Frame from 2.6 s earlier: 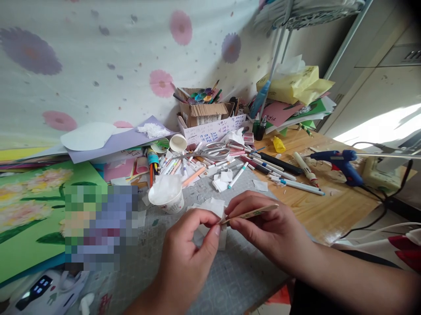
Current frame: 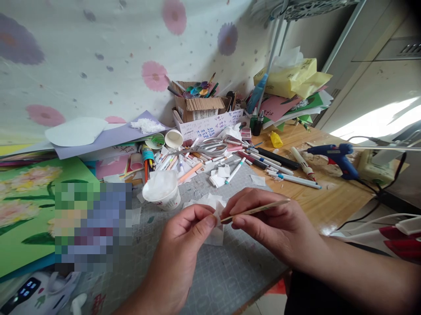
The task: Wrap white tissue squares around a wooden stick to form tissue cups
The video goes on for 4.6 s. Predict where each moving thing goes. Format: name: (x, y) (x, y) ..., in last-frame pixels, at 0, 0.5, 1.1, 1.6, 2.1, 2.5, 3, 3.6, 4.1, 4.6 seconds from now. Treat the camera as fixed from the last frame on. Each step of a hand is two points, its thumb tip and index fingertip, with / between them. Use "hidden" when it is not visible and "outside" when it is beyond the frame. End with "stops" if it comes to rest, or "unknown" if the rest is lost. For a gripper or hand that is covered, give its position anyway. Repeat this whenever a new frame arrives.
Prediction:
flat wooden stick with green print: (255, 210) (257, 210) (256, 213) (256, 212) (256, 212) (257, 212) (259, 211) (259, 212) (258, 216) (254, 201)
left hand: (215, 215)/(219, 220) (214, 215)/(218, 220) (214, 215)/(217, 220) (215, 214)/(218, 219) (214, 216)/(217, 221) (215, 216)/(218, 220) (218, 217)/(219, 223) (217, 215)/(220, 221) (221, 223)/(222, 228) (216, 214)/(217, 225)
right hand: (234, 220)/(231, 222) (233, 221)/(232, 222) (232, 224)/(229, 226) (233, 221)/(230, 223) (233, 221)/(231, 224) (233, 222)/(231, 223) (237, 221)/(234, 223) (235, 221)/(232, 225) (235, 225)/(230, 229) (240, 208)/(241, 215)

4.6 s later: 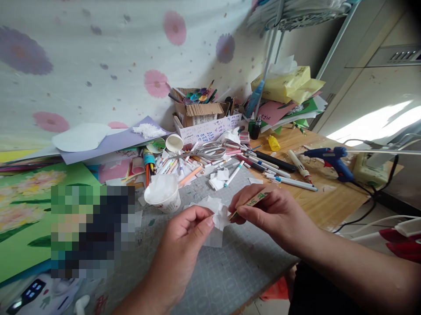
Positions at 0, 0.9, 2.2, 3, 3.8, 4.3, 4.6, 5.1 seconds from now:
flat wooden stick with green print: (250, 203) (239, 201) (240, 215) (242, 192) (234, 210) (243, 213) (247, 215) (251, 226)
thin stack of white tissue squares: (220, 218) (206, 205) (213, 222) (196, 213) (211, 232) (213, 241) (220, 251) (223, 259)
left hand: (214, 216)/(216, 226) (203, 206)/(203, 215) (213, 219)/(212, 217) (192, 214)/(193, 225) (205, 231)/(203, 223) (206, 230)/(208, 240) (211, 235)/(213, 250) (217, 248)/(215, 259)
right hand: (237, 210)/(238, 216) (228, 209)/(230, 211) (221, 219)/(216, 218) (229, 199)/(230, 204) (218, 223)/(218, 230) (227, 226)/(223, 230) (227, 230)/(224, 234) (230, 246)/(225, 247)

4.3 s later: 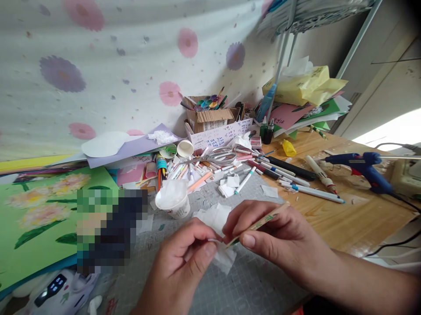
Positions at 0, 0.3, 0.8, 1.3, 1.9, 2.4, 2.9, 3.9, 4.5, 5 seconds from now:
flat wooden stick with green print: (257, 226) (260, 229) (265, 241) (263, 243) (263, 243) (260, 242) (270, 271) (245, 204) (240, 191) (238, 183)
thin stack of white tissue squares: (223, 255) (230, 267) (235, 277) (235, 283) (235, 286) (232, 277) (225, 249) (235, 227) hidden hidden
left hand: (216, 241)/(218, 251) (221, 247)/(223, 263) (227, 262)/(226, 275) (230, 266)/(227, 279) (231, 268)/(225, 281) (228, 265)/(222, 266) (227, 251)/(225, 267) (197, 218)/(200, 220) (232, 251)/(244, 255) unknown
right hand: (238, 239)/(234, 244) (239, 244)/(235, 249) (242, 263)/(236, 264) (243, 270)/(237, 266) (241, 270)/(237, 267) (237, 264)/(236, 268) (243, 273)/(230, 274) (236, 211)/(236, 213) (245, 183)/(245, 185) (230, 182)/(232, 185)

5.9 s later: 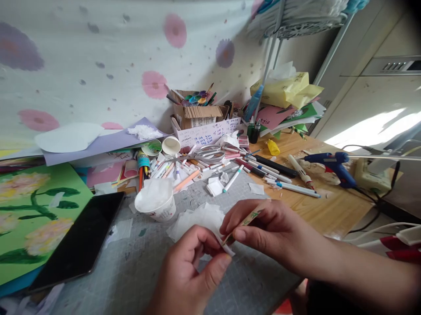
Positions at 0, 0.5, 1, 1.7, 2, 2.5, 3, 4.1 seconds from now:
flat wooden stick with green print: (242, 225) (252, 225) (254, 229) (251, 228) (250, 224) (255, 222) (251, 235) (248, 223)
small stack of white tissue squares: (225, 246) (226, 253) (224, 253) (221, 247) (223, 248) (224, 245) (220, 239) (220, 242)
left hand: (227, 252)/(220, 257) (230, 257)/(220, 255) (229, 253)/(224, 254) (227, 245)/(223, 243) (225, 244)/(222, 247) (215, 243)/(217, 252) (221, 250)/(221, 260) (226, 245)/(228, 235)
right hand: (230, 235)/(227, 238) (236, 241)/(224, 246) (239, 239)/(229, 245) (243, 233)/(241, 247) (241, 231)/(236, 243) (238, 236)/(231, 242) (236, 250)/(227, 249) (236, 233)/(227, 238)

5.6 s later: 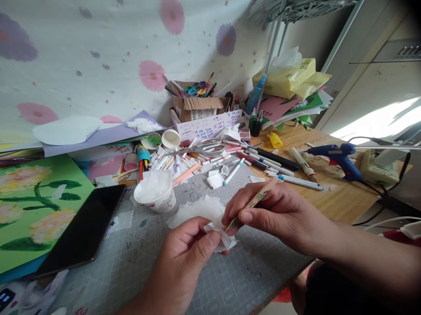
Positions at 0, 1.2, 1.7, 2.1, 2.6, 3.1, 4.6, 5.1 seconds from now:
flat wooden stick with green print: (251, 205) (255, 214) (255, 216) (255, 216) (255, 216) (255, 215) (259, 214) (254, 184)
small stack of white tissue squares: (220, 235) (215, 231) (215, 230) (215, 230) (214, 229) (214, 229) (223, 235) (216, 224)
left hand: (220, 230)/(226, 233) (211, 221)/(214, 222) (210, 221)/(215, 226) (210, 221)/(214, 225) (209, 220)/(213, 223) (209, 221)/(213, 225) (225, 234)/(231, 237) (215, 223)/(221, 233)
right hand: (235, 216)/(229, 225) (236, 228)/(231, 233) (237, 231)/(230, 236) (238, 234)/(230, 237) (237, 233)/(227, 233) (237, 231)/(229, 234) (242, 224)/(234, 229) (242, 187)/(240, 193)

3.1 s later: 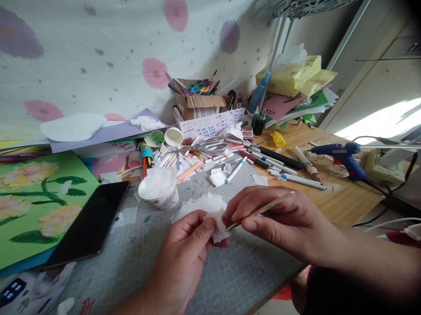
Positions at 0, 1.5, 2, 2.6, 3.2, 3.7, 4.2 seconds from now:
flat wooden stick with green print: (260, 211) (263, 210) (258, 181) (254, 185) (238, 192) (249, 195) (254, 181)
small stack of white tissue squares: (218, 225) (227, 231) (219, 220) (217, 219) (220, 228) (222, 231) (218, 220)
single white tissue square: hidden hidden hidden hidden hidden (236, 230) (240, 213)
left hand: (213, 217)/(217, 221) (228, 231)/(234, 233) (218, 220)/(224, 229) (219, 223)/(218, 238) (217, 228)/(215, 242) (217, 225)/(218, 243) (211, 217)/(211, 234)
right hand: (241, 226)/(234, 229) (246, 220)/(238, 225) (246, 184)/(244, 191) (240, 191)/(237, 197) (223, 204)/(220, 212) (233, 209)/(231, 219) (240, 190)/(240, 200)

